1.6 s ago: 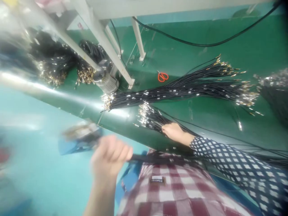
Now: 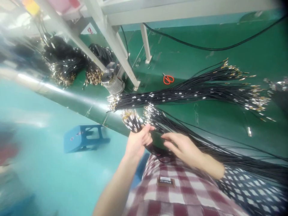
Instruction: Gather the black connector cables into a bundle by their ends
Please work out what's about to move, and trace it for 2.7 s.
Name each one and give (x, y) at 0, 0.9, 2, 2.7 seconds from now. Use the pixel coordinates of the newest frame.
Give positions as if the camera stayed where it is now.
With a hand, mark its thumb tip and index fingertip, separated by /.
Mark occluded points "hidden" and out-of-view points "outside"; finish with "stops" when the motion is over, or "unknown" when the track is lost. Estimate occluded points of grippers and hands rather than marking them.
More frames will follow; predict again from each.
bundle of black connector cables: (139, 128) (123, 137) (136, 128) (137, 130)
left hand: (150, 125)/(153, 130) (128, 131)/(131, 149) (152, 126)/(156, 124) (147, 124)/(153, 130)
right hand: (167, 144)/(165, 142) (166, 127)/(167, 125) (166, 138)/(165, 139) (160, 145)/(160, 152)

